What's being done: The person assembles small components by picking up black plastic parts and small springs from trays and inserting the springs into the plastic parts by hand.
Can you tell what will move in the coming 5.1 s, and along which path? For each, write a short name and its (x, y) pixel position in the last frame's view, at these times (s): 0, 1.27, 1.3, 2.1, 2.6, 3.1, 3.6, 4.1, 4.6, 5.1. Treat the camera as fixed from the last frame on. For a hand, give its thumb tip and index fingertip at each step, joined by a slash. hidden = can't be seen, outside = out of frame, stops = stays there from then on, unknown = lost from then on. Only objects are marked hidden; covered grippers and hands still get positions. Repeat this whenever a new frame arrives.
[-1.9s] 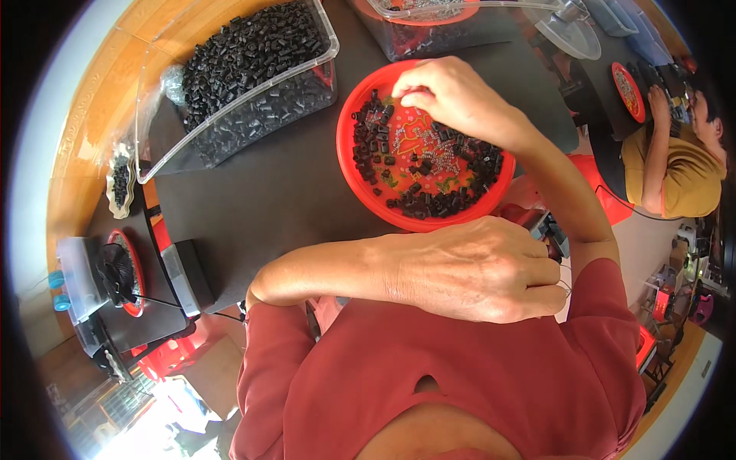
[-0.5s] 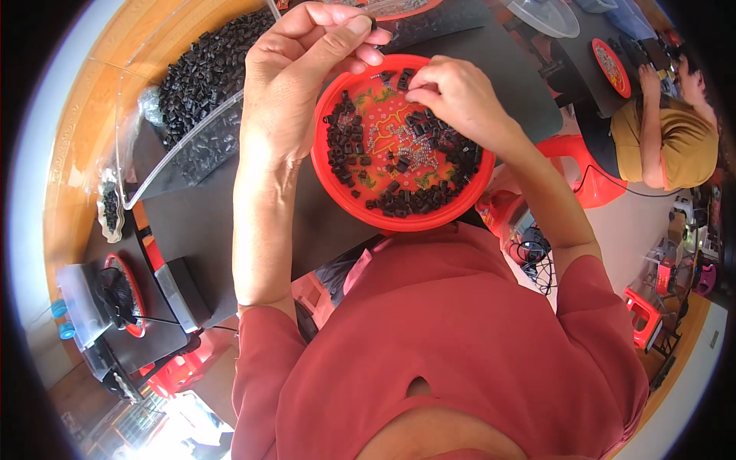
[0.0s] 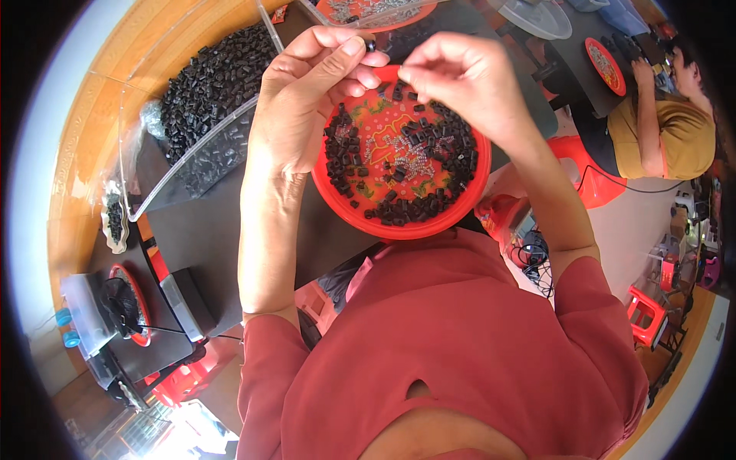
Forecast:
small black plastic part: (370, 46) (389, 60) (389, 60) hidden hidden (315, 47) (223, 46) (168, 55) (183, 50) hidden
left hand: (348, 44)/(362, 42) (373, 59)/(379, 51) (373, 58)/(379, 51) (395, 77)/(400, 71) (330, 51)/(341, 38) (295, 58)/(321, 27) (259, 47)/(289, 19) (158, 68)/(168, 48) (169, 65)/(177, 48) unknown
right hand: (407, 78)/(409, 77) (413, 36)/outside (412, 37)/outside (414, 74)/(396, 25) (441, 92)/(438, 86) (444, 88)/(434, 83) (440, 63)/(441, 60) (473, 56)/(472, 57) stops

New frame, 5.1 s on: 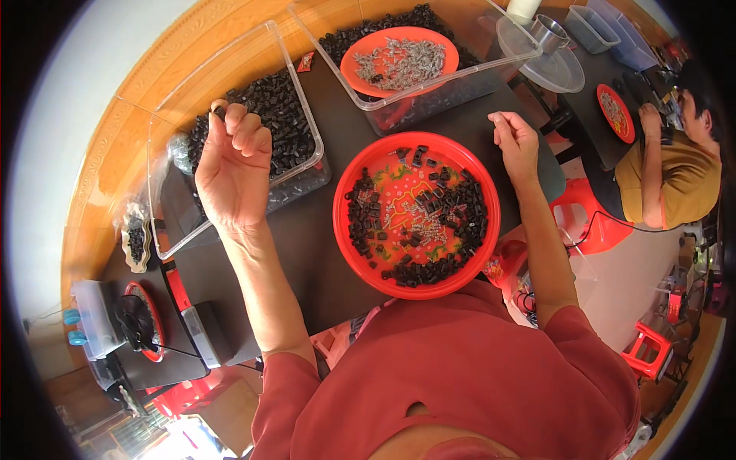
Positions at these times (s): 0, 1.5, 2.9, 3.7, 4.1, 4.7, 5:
right hand: (496, 118)/(491, 119) (494, 120)/(511, 140) (493, 118)/(511, 137) (513, 113)/(500, 120) (501, 116)/(494, 116) (496, 117)/(491, 116) (495, 117)/(490, 116)

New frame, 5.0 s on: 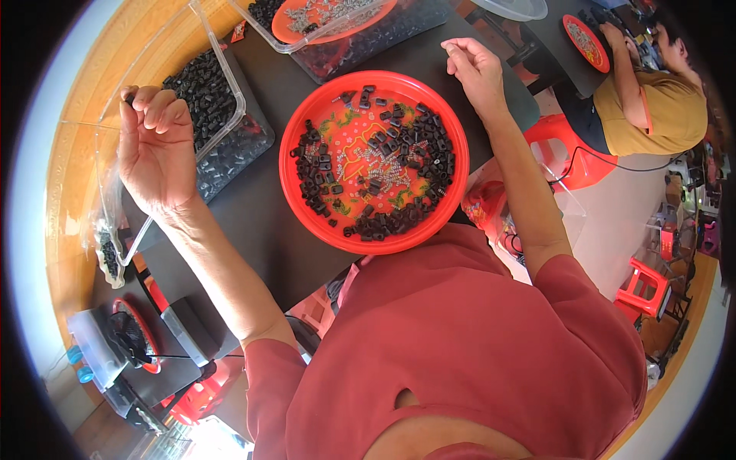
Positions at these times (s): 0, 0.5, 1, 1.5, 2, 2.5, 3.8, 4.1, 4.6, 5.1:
small black plastic part: (129, 98) (130, 98) (130, 99) (131, 97) (131, 95) (131, 95) (361, 89) (365, 92) (379, 98) (378, 95)
right hand: (448, 48)/(443, 49) (443, 51)/(441, 48) (442, 50)/(445, 47) (408, 105)/(407, 97) (401, 108)/(401, 100) (402, 110)/(405, 107) (384, 87)/(373, 76) (384, 97)/(378, 87) (396, 102)/(387, 94) (397, 94)/(391, 97)

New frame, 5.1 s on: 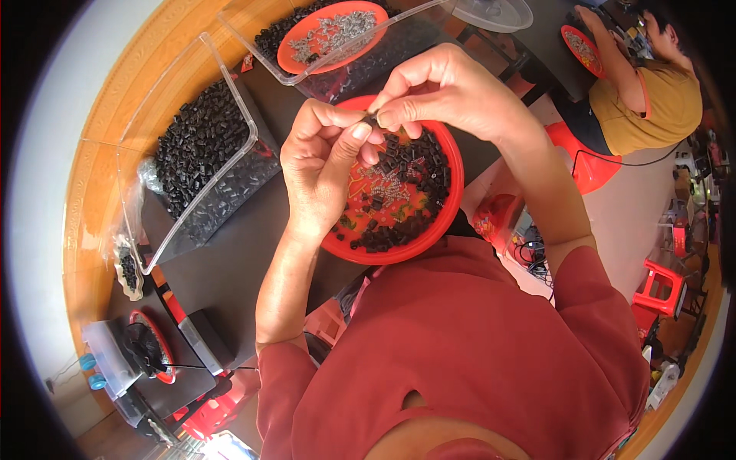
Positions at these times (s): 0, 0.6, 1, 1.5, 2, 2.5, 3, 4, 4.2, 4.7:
small black plastic part: (369, 120) (383, 125) (364, 117) (396, 141) (370, 120) hidden hidden hidden hidden hidden
small black plastic part: hidden hidden hidden hidden hidden hidden hidden (356, 109) (349, 106) (286, 89)
left hand: (362, 125)/(357, 123) (380, 130)/(374, 128) (361, 122)/(358, 120) (394, 147)/(388, 142) (373, 129)/(375, 113) (389, 137)/(365, 103) (143, 170)/(126, 156) (330, 113)/(326, 93) (347, 119)/(348, 97) (282, 103)/(278, 89)
right hand: (384, 118)/(382, 121) (394, 123)/(395, 130) (377, 114)/(373, 121) (401, 142)/(409, 133) (372, 104)/(377, 146) (423, 89)/(446, 128) (248, 35)/(274, 72) (366, 114)/(364, 110) (361, 107)/(357, 101) (359, 132)/(363, 125)

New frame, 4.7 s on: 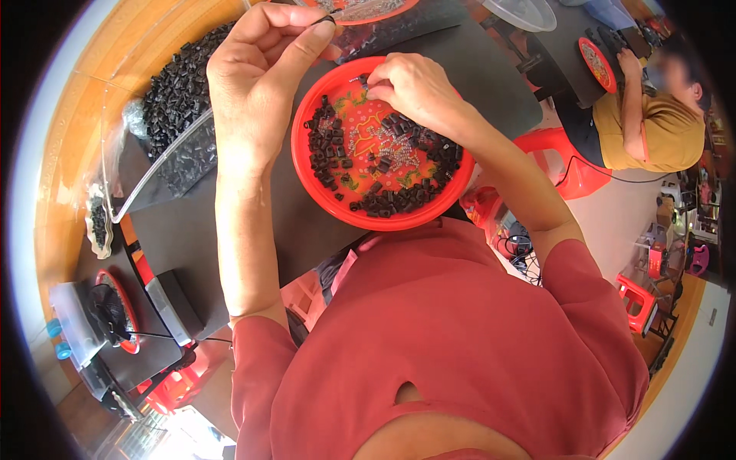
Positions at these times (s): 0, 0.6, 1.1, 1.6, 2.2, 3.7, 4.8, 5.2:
small black plastic part: (327, 20) (356, 39) (341, 26) (323, 13) (266, 6) (323, 31) (395, 60) (397, 60)
left hand: (319, 32)/(317, 18) (348, 44)/(354, 30) (352, 51)/(373, 41) (288, 32)/(312, 6) (231, 29)/outside (294, 24)/(320, 18) (385, 55)/(395, 50) (393, 64)/(392, 58)
right hand: (373, 93)/(377, 88) (384, 48)/(385, 42) (372, 36)/(370, 42) (418, 135)/(419, 123) (412, 83)/(409, 82) (405, 100)/(407, 94) (426, 52)/(419, 46) (419, 64)/(408, 68)

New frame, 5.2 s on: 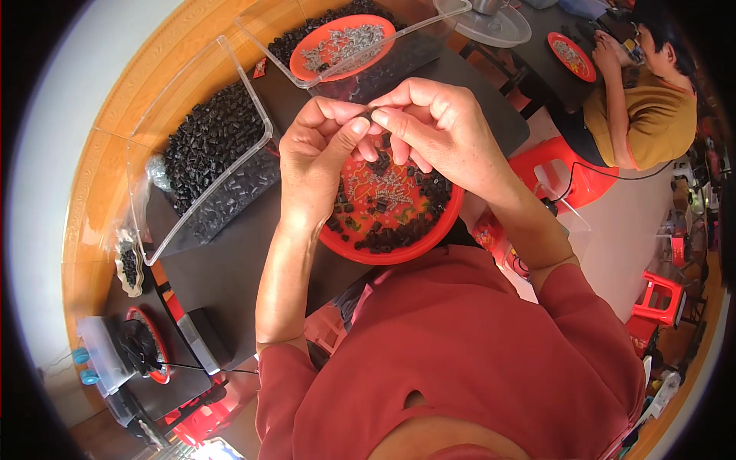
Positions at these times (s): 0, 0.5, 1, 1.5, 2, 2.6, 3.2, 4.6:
small black plastic part: (366, 116) (378, 120) (385, 127) (392, 133) (385, 131) (404, 148) (411, 161) (398, 126)
left hand: (363, 121)/(362, 115) (371, 125)/(370, 115) (379, 129)/(380, 122) (382, 132)/(388, 144) (388, 140)/(383, 138) (406, 155)/(405, 153) (411, 170)/(410, 164) (389, 135)/(402, 138)
right hand: (382, 117)/(377, 121) (398, 121)/(393, 113) (407, 128)/(398, 119) (410, 130)/(403, 128) (405, 133)/(402, 131) (425, 149)/(423, 148) (426, 167)/(421, 162) (405, 146)/(402, 113)

